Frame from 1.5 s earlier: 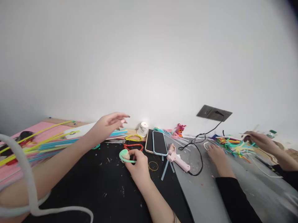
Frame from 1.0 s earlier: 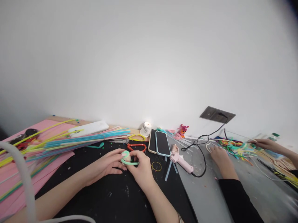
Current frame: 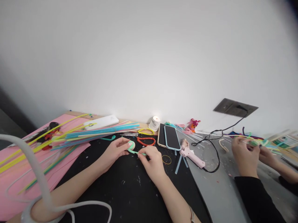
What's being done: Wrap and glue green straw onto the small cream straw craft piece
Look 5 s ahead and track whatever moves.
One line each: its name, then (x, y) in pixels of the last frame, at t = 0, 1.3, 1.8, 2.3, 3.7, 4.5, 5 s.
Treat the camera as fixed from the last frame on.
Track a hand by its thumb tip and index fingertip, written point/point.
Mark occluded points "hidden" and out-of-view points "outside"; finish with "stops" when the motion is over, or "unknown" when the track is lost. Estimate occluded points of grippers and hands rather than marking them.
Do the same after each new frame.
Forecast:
small cream craft piece with green straw: (131, 146) (130, 164) (125, 182) (125, 180) (132, 155) (133, 154) (135, 149)
left hand: (133, 142)/(133, 144) (133, 160)/(133, 164) unknown
right hand: (139, 153)/(139, 156) (137, 159)/(139, 160) (132, 176)/(125, 172) (129, 177)/(123, 178) (138, 154)/(139, 158) (137, 155)/(141, 159) (140, 149)/(143, 155)

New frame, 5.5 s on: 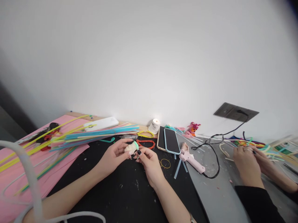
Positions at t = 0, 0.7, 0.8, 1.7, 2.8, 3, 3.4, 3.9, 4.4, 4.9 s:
small cream craft piece with green straw: (132, 148) (131, 150) (130, 150) (130, 150) (131, 154) (131, 153) (130, 151) (132, 153) (135, 158) (135, 158)
pink hot glue gun: (191, 159) (191, 159) (191, 159) (191, 159) (191, 159) (191, 159) (189, 157) (178, 157) (162, 158) (159, 158)
left hand: (132, 152)/(133, 142) (135, 155)/(136, 145) (134, 155)/(135, 144) (131, 152)/(132, 146) (130, 157)/(137, 145) (130, 156)/(136, 145) (129, 154)/(136, 145) (129, 156)/(137, 146) (131, 161)/(142, 151) (131, 162)/(142, 152)
right hand: (138, 152)/(137, 156) (137, 154)/(137, 159) (137, 154)/(137, 159) (136, 156)/(136, 161) (168, 146)/(165, 142) (188, 148)/(185, 144) (190, 162)/(191, 153) unknown

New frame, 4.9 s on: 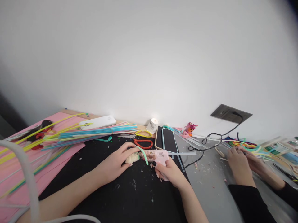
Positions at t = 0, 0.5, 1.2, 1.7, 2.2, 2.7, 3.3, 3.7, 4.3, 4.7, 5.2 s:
small cream craft piece with green straw: (133, 158) (133, 157) (132, 155) (132, 154) (132, 153) (130, 149) (129, 148) (129, 148) (131, 151) (135, 154) (134, 152)
pink hot glue gun: (158, 157) (158, 158) (159, 158) (158, 158) (158, 158) (158, 158) (194, 147) (187, 157) (190, 161) stops
left hand: (129, 161)/(140, 151) (128, 160)/(140, 150) (129, 158)/(138, 148) (130, 156)/(138, 148) (129, 156)/(137, 148) (128, 151)/(134, 143) (128, 151)/(131, 141) (128, 151)/(130, 143) (128, 153)/(135, 150) (129, 155)/(137, 154) (128, 153)/(136, 153)
right hand: (154, 163)/(155, 166) (154, 164)/(157, 169) (155, 166)/(157, 171) (155, 165)/(157, 172) (154, 166)/(159, 174) (155, 164)/(156, 169) (191, 152)/(189, 151) (190, 163)/(190, 156) (142, 151)/(143, 156) (151, 150)/(151, 161) (152, 152)/(153, 163)

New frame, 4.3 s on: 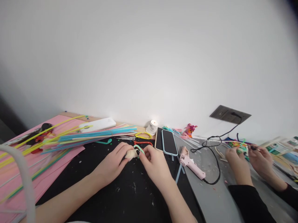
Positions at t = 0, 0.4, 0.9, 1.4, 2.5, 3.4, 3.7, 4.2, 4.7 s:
left hand: (128, 156)/(135, 152) (129, 157)/(137, 157) (128, 156)/(136, 155) (128, 153)/(133, 153) (128, 155)/(129, 153) (131, 153)/(129, 153) (132, 154)/(129, 153) stops
right hand: (142, 153)/(143, 159) (150, 152)/(151, 163) (152, 154)/(153, 166) (148, 157)/(152, 167) (143, 159)/(145, 170) (141, 160)/(141, 170) (141, 161)/(141, 169) stops

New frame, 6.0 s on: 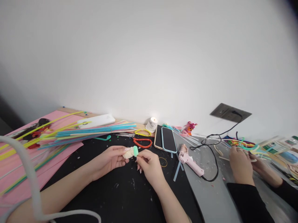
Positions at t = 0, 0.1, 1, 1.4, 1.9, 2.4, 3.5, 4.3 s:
small cream craft piece with green straw: (131, 152) (131, 153) (132, 155) (132, 153) (130, 150) (128, 152) (130, 157) (131, 160)
left hand: (131, 150)/(132, 151) (130, 149)/(132, 152) (130, 147)/(134, 151) (132, 159)/(133, 148) (130, 153)/(134, 147) (130, 153)/(134, 150) (128, 159)/(134, 157) (129, 162)/(136, 160)
right hand: (136, 158)/(135, 162) (135, 158)/(135, 157) (133, 161)/(134, 157) (134, 159)/(133, 157) (135, 158)/(139, 149) (136, 160)/(133, 156) (141, 155)/(142, 158) (146, 149)/(147, 148)

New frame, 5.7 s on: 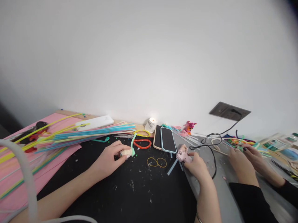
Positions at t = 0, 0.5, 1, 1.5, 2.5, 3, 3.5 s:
pink hot glue gun: hidden (192, 145) (158, 155) (152, 157) (152, 158) stops

